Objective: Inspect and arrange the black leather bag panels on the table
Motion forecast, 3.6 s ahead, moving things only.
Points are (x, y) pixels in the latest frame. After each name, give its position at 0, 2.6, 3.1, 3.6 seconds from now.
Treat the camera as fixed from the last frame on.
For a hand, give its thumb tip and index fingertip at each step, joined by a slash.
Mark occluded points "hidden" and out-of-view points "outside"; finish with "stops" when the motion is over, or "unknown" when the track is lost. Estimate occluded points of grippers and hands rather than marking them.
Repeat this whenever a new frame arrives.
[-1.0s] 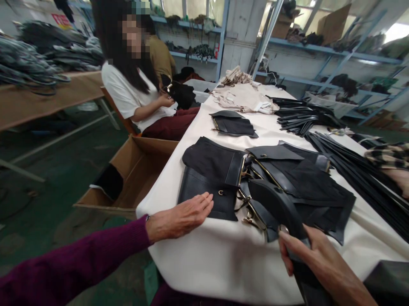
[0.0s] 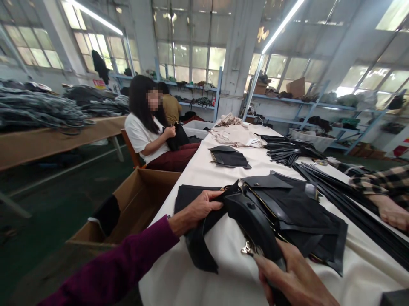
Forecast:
black curved handheld tool: (259, 234) hidden (231, 234) (242, 225)
black leather bag panel with zipper: (203, 223) (208, 232) (197, 241) (203, 240)
left hand: (225, 208)/(233, 197) (199, 178)/(191, 181) (200, 186)/(191, 189) (197, 186)/(187, 187)

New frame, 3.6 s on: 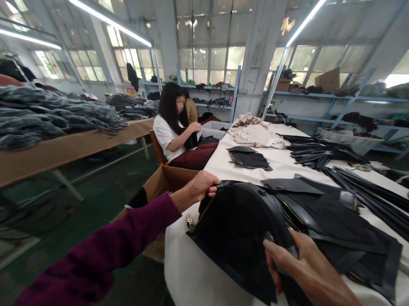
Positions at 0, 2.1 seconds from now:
black leather bag panel with zipper: (227, 236) (240, 234)
left hand: (222, 184)/(213, 184) (251, 196)/(256, 198)

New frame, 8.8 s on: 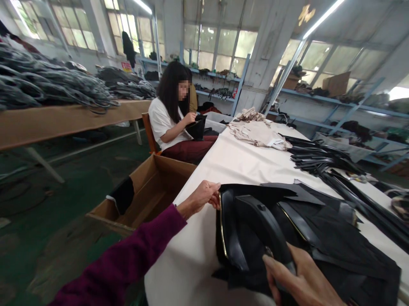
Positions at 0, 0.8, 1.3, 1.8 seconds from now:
black curved handheld tool: (268, 234) (315, 254) outside outside
black leather bag panel with zipper: (246, 229) (260, 254) (263, 219) (233, 219)
left hand: (225, 184)/(222, 201) (245, 230)/(248, 219) (267, 183)/(272, 182) (252, 227)/(254, 227)
right hand: (263, 253)/(272, 278) (304, 264)/(312, 300) unknown

